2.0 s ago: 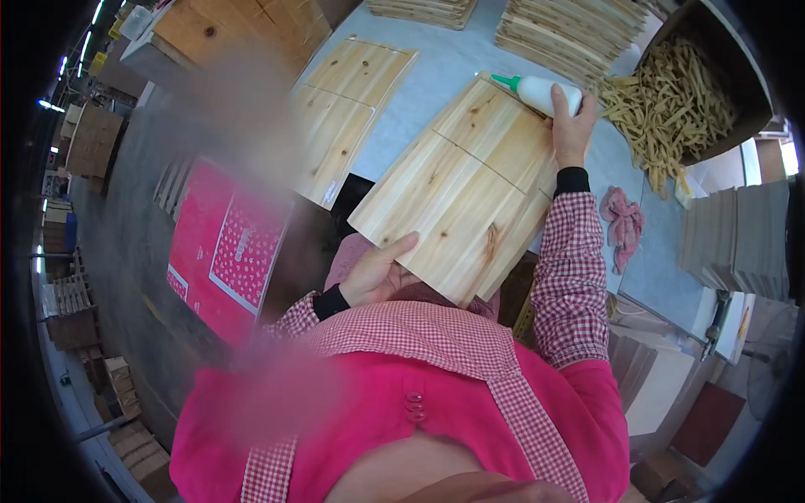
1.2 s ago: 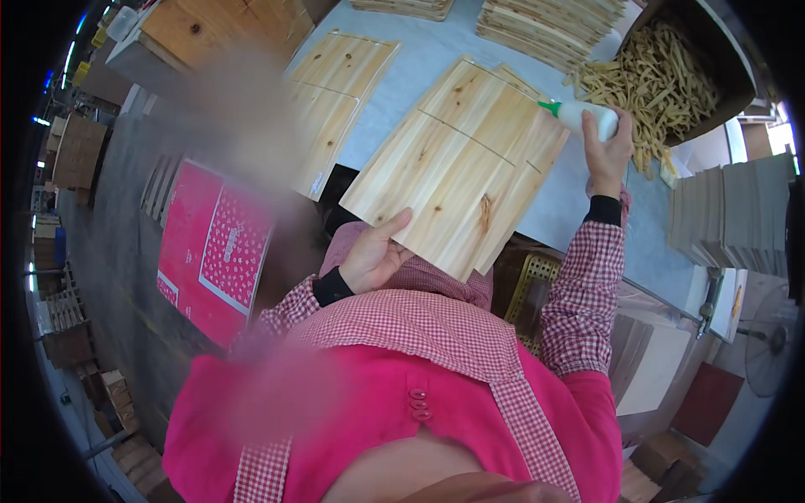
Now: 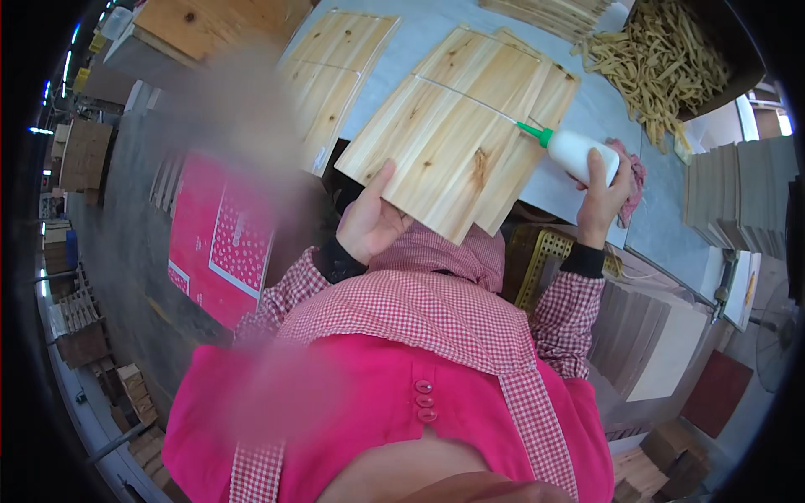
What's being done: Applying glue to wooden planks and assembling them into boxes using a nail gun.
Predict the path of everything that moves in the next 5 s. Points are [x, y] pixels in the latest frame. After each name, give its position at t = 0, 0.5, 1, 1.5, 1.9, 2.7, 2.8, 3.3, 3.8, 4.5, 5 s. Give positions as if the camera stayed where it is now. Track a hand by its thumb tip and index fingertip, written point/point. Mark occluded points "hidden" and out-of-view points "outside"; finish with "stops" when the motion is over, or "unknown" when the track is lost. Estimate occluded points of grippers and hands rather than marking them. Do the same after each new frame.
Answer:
white glue bottle with green nozzle: [577, 153] [597, 102] [584, 112] [555, 204] [542, 210] [581, 123] [583, 140] [607, 167] [603, 127] [596, 84] [562, 104]
grooved pine plank with long dark knot: [443, 130] [446, 131] [440, 130] [434, 104] [442, 87] [436, 86] [435, 76] hidden hidden hidden hidden
grooved pine plank with two round knots: [522, 145] [522, 145] [522, 145] [522, 145] [522, 145] [522, 145] [522, 145] [522, 145] [522, 145] [499, 138] [492, 135]
left hand: [390, 167]/[407, 167] [385, 167]/[404, 166] [382, 168]/[395, 161] [382, 133]/[399, 122] [388, 116]/[401, 110] [374, 131]/[394, 118] [356, 133]/[377, 117] unknown
right hand: [593, 153]/[603, 152] [616, 102]/[614, 108] [604, 109]/[603, 116] [579, 200]/[587, 192] [565, 208]/[581, 193] [607, 127]/[614, 124] [611, 150]/[616, 143] [636, 181]/[629, 169] [611, 122]/[619, 124] [598, 79]/[617, 76] [574, 99]/[588, 100]

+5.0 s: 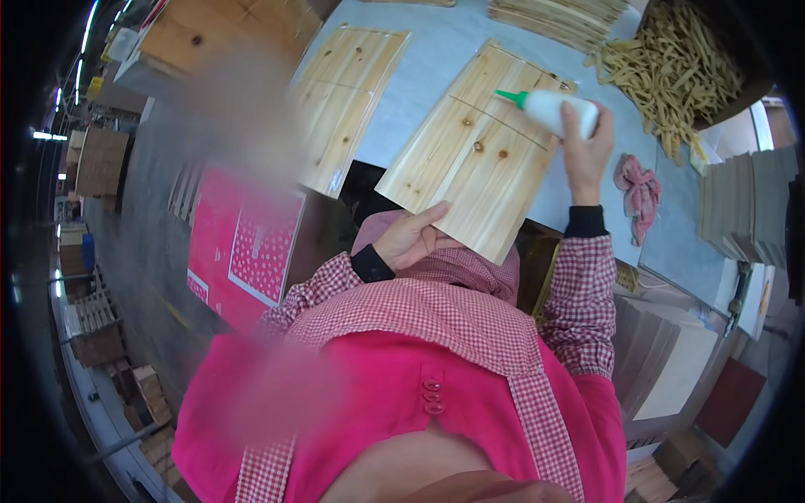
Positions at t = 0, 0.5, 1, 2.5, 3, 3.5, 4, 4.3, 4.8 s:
white glue bottle with green nozzle: [555, 111] [533, 122] [604, 180] [569, 254] [568, 250] [606, 149] [634, 105] [689, 184] [705, 203]
grooved pine plank with two round knots: [481, 148] [479, 149] [480, 145] [467, 131] [471, 121] stops
left hand: [442, 204]/[458, 197] [444, 204]/[459, 197] [437, 198]/[453, 190] [421, 166]/[442, 157] [422, 166]/[443, 155] unknown
right hand: [566, 105]/[584, 104] [537, 117]/[558, 103] [615, 176]/[626, 173] [585, 244]/[601, 232] [586, 236]/[605, 223] [608, 141]/[632, 141] [631, 99]/[648, 111] [681, 179]/[691, 201] [698, 200]/[708, 217]

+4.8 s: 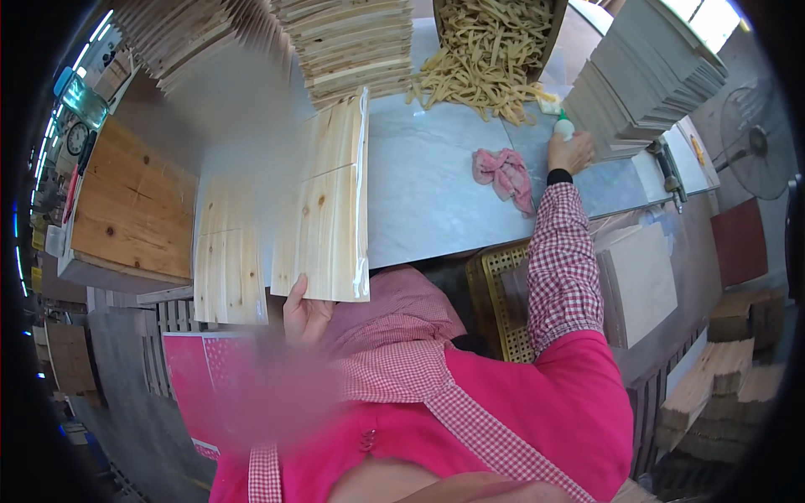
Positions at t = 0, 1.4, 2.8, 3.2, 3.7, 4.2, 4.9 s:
grooved pine plank with two round knots: [327, 201] [229, 213] [304, 191] [300, 206] [301, 200] [292, 210] [295, 201]
wide pine plank with small knots: hidden outside [389, 196] stops
small pale plywood panel: hidden hidden hidden hidden hidden [643, 257] [355, 96]
left hand: [298, 278]/[313, 259] [233, 303]/[235, 271] [322, 271]/[311, 254] [314, 270]/[301, 254] [313, 261]/[297, 239] [319, 260]/[307, 244] [322, 272]/[310, 260]
right hand: [559, 130]/[578, 136] outside [388, 288]/[372, 252] [509, 146]/[516, 135] [600, 94]/[621, 86] [633, 297]/[645, 274] [356, 76]/[354, 70]

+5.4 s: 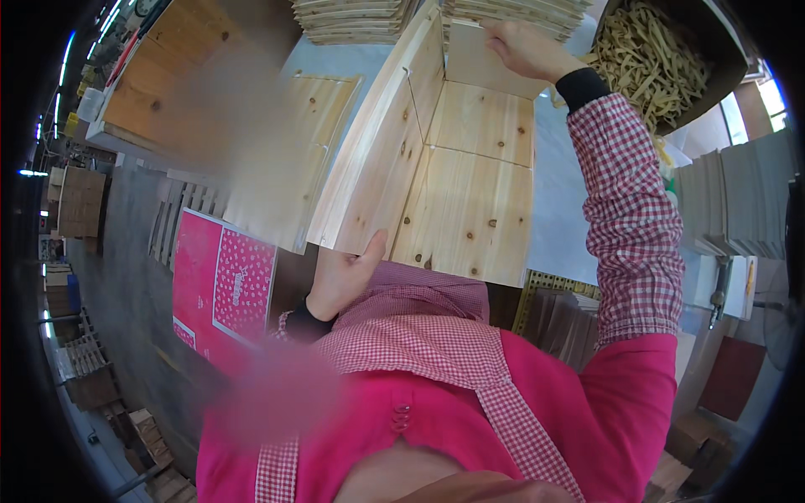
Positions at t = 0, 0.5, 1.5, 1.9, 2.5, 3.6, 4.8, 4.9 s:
grooved pine plank with two round knots: [384, 145] [381, 140] [398, 152] [398, 152] [398, 152] [398, 152] [393, 141] [393, 141]
thin pinkish-beige board: hidden hidden hidden [775, 144] hidden [495, 127] [486, 112] [485, 113]
left hand: [382, 238]/[373, 212] [382, 241]/[370, 207] [375, 258]/[376, 224] [406, 315]/[411, 292] [539, 280]/[558, 230] [393, 259]/[375, 231] [396, 233]/[377, 246] [396, 235]/[375, 249]
right hand: [490, 41]/[486, 32] [496, 46]/[509, 31] unknown

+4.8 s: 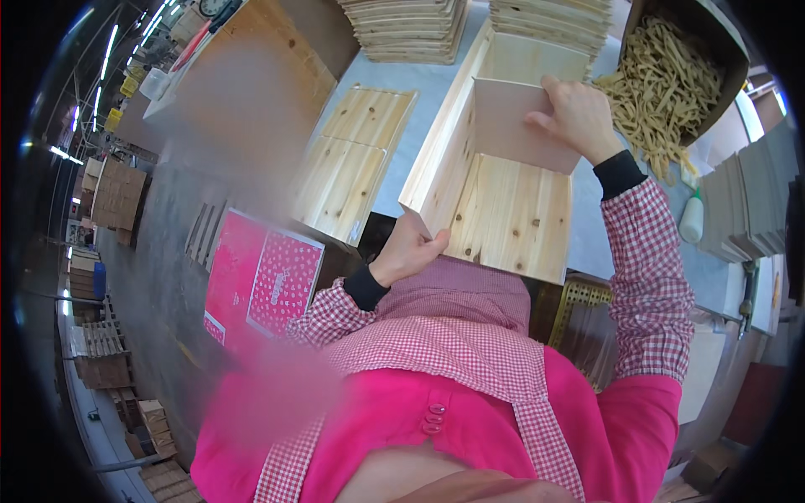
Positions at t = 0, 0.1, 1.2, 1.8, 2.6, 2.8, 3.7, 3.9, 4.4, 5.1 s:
grooved pine plank with long dark knot: hidden hidden hidden [681, 52] [655, 240] [649, 225] [620, 182] [615, 179] [603, 183] [598, 188]
grooved pine plank with two round knots: [447, 145] [446, 145] [453, 174] [453, 174] [453, 174] [453, 174] [432, 144] [430, 145] [436, 165] [436, 165]
small pale plywood panel: [535, 60] [535, 60] [535, 60] [535, 60] [535, 60] [535, 60] [521, 72] [522, 65] [545, 66] [545, 66]
right hand: [534, 115]/[554, 96] [533, 117]/[553, 98] [554, 115]/[567, 80] [567, 33]/outside [637, 288]/[646, 272] [625, 271]/[627, 263] [593, 263]/[622, 215] [588, 262]/[614, 216] [591, 260]/[603, 238] [587, 260]/[608, 229]

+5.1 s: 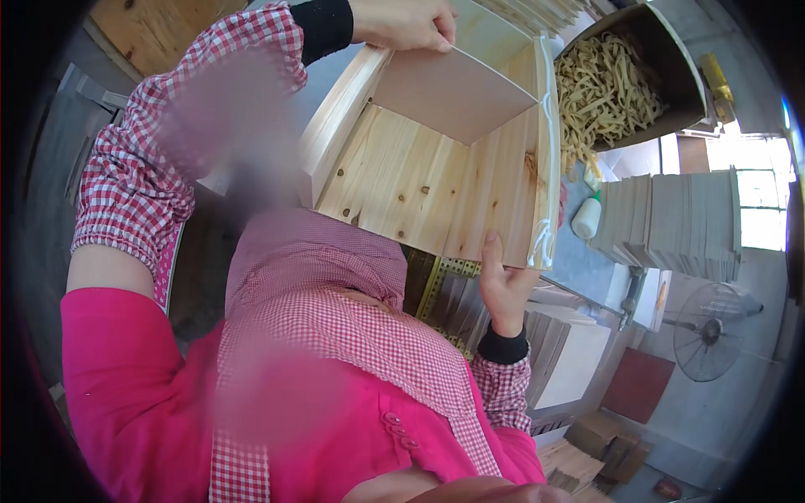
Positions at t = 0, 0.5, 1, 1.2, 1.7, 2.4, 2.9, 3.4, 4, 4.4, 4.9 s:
grooved pine plank with long dark knot: [516, 170] [512, 165] [517, 178] [519, 177] [518, 174] [509, 172] [517, 161] [507, 187] stops
grooved pine plank with two round knots: [340, 119] [340, 119] [361, 103] [357, 103] [351, 102] [333, 115] [334, 142] [275, 220] stops
grooved pine plank with glued edge: [240, 127] [240, 127] [240, 127] [240, 127] [240, 127] [240, 127] [240, 127] [205, 130] [96, 94] [495, 61] [435, 144]
wide pine plank with small knots: [402, 170] [402, 170] [402, 170] [402, 170] [402, 170] [394, 169] [397, 167] [355, 260] stops
left hand: [443, 45]/[441, 41] outside [466, 3]/outside outside outside [357, 77]/[362, 85] [376, 105]/[383, 107] [231, 178]/[245, 181] [179, 141]/[167, 80] [498, 193]/[535, 154] [364, 168]/[362, 89]
right hand: [490, 235]/[516, 210] [548, 212]/[548, 188] [564, 51]/[533, 58] [563, 54]/[534, 58] [551, 126]/[512, 118] [524, 184]/[507, 177] [536, 186]/[532, 182] [546, 236]/[541, 219] [535, 355]/[550, 332] [553, 239]/[580, 190] [548, 209]/[536, 163]

